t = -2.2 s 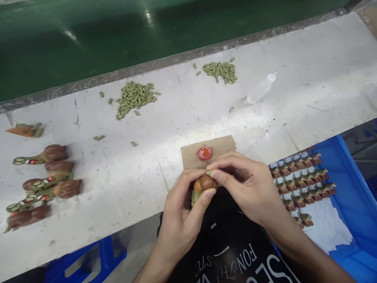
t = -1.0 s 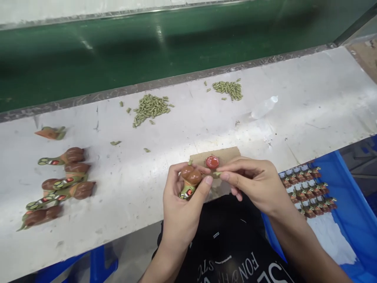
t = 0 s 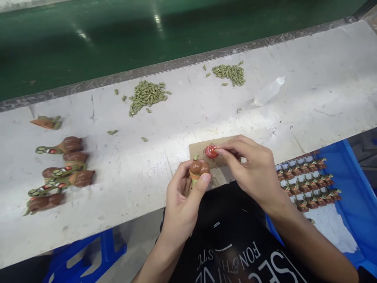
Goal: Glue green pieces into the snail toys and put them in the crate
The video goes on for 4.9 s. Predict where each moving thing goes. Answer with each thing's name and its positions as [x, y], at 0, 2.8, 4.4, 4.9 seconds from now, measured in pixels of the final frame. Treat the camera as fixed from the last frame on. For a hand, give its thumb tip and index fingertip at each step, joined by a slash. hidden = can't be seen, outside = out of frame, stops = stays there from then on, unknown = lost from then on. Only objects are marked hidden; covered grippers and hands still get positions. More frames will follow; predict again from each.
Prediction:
brown and green snail toy: [198, 171] [240, 203] [322, 218] hidden
small green piece: [196, 158] [241, 188] hidden hidden
small green piece: [214, 151] [245, 198] hidden hidden
left hand: [208, 171]/[207, 168] [246, 205]/[236, 192] unknown
right hand: [219, 149]/[214, 155] [256, 198]/[252, 183] [335, 211]/[335, 213] unknown

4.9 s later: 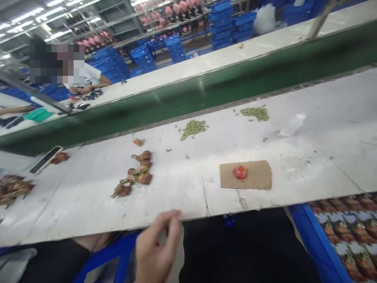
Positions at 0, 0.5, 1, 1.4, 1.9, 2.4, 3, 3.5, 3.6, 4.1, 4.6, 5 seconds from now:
brown and green snail toy: [143, 178] [144, 182] [158, 190] [176, 212] [230, 230] [232, 228] [240, 230] [238, 219] [232, 211] [237, 212] [239, 212] [231, 201]
small green piece: [187, 156] [187, 156] [190, 172] [195, 195] [240, 212] [240, 213] [247, 167] [251, 168] [252, 178] [246, 199] [246, 201] [237, 189]
left hand: [178, 214]/[181, 214] [145, 187]/[148, 179] [166, 191]/[166, 183] [195, 206]/[191, 195] [239, 213]/[244, 230] [241, 212]/[243, 224] [245, 220]/[251, 215] [244, 214]/[251, 215] [240, 210]/[244, 207] [246, 213]/[245, 205] [248, 215]/[249, 205] [235, 200]/[236, 193]

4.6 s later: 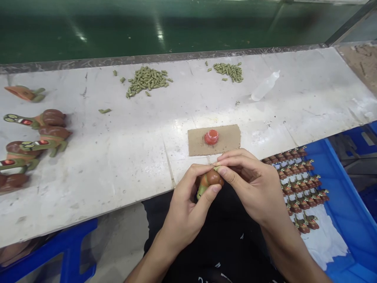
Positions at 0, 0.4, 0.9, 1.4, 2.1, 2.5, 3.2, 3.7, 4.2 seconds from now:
brown and green snail toy: [210, 181] [200, 171] [195, 166] [178, 161] [194, 166] [195, 164] [199, 168] [206, 178] [247, 210]
small green piece: [216, 168] [206, 156] [200, 151] [174, 147] [191, 152] [192, 152] [197, 156] [206, 168] hidden
small green piece: hidden hidden hidden [224, 118] [211, 131] [216, 145] [209, 158] [216, 168] hidden
left hand: [216, 182]/[219, 171] [203, 169]/[205, 161] [198, 163]/[197, 161] [184, 159]/[189, 160] [204, 168]/[204, 165] [206, 167]/[204, 160] [208, 170]/[208, 162] [213, 181]/[216, 173] [268, 213]/[256, 216]
right hand: [218, 165]/[215, 167] [221, 139]/[221, 133] [223, 81]/[216, 81] [222, 112]/[223, 118] [214, 129]/[211, 134] [214, 141]/[214, 144] [210, 154]/[211, 155] [215, 167]/[213, 170] [253, 217]/[243, 207]

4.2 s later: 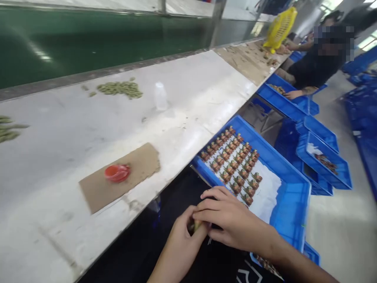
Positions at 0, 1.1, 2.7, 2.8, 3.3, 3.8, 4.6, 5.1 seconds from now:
brown and green snail toy: [196, 225] [261, 170] hidden hidden hidden hidden hidden hidden
brown and green snail toy: hidden hidden hidden hidden hidden [4, 281] outside [79, 278]
left hand: [212, 214]/[208, 222] [204, 216]/[195, 206] [199, 235]/[193, 215] [197, 240]/[191, 218] unknown
right hand: [204, 227]/[190, 226] [256, 167]/[258, 165] unknown

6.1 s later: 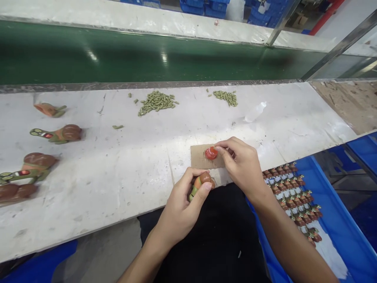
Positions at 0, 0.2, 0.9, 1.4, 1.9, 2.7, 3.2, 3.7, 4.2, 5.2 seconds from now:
brown and green snail toy: [202, 183] [201, 182] [201, 185] [202, 187] [197, 181] [199, 184] [199, 184] [183, 185] [199, 188] [197, 185]
small green piece: [214, 149] [218, 148] [209, 173] [208, 175] [203, 168] [207, 174] [205, 173] [187, 171] [202, 173] [195, 173]
small green piece: hidden hidden hidden hidden hidden hidden [220, 116] [225, 134] [220, 185] [222, 156]
left hand: [209, 179]/[210, 180] [207, 179]/[207, 180] [207, 184]/[209, 181] [208, 185]/[211, 182] [199, 178]/[203, 174] [201, 183]/[204, 177] [201, 182]/[204, 175] [199, 184]/[187, 176] [216, 187]/[205, 180] [205, 185]/[203, 185]
right hand: [220, 147]/[213, 151] [220, 147]/[215, 151] [211, 170]/[209, 172] [210, 173]/[207, 173] [224, 134]/[220, 130] [227, 112]/[222, 109] [222, 120]/[218, 118] [224, 136]/[221, 139] [218, 186]/[217, 186] [222, 157]/[217, 158]

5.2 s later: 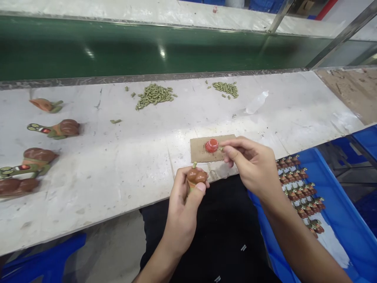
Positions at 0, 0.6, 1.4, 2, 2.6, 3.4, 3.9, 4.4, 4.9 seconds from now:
brown and green snail toy: [197, 178] [198, 178] [206, 177] [206, 181] [220, 199] [223, 191] [232, 193] [235, 196] [240, 207]
small green piece: [194, 165] [195, 166] [204, 168] [206, 171] [226, 201] [219, 178] [231, 178] [234, 181] hidden
small green piece: [221, 148] [213, 141] [216, 168] [212, 171] [228, 187] [231, 181] [240, 183] [244, 188] hidden
left hand: [204, 177]/[202, 177] [209, 178]/[210, 180] [216, 180]/[214, 170] [214, 183]/[213, 175] [224, 200]/[233, 189] [231, 194]/[231, 187] [239, 194]/[245, 199] [242, 196]/[248, 204] [254, 207]/[248, 203]
right hand: [222, 148]/[216, 149] [221, 139]/[213, 145] [218, 164]/[213, 166] [215, 169]/[209, 173] [232, 190]/[226, 190] [239, 176]/[235, 175] [242, 179]/[235, 180] [242, 185]/[241, 187] [252, 210]/[236, 192]

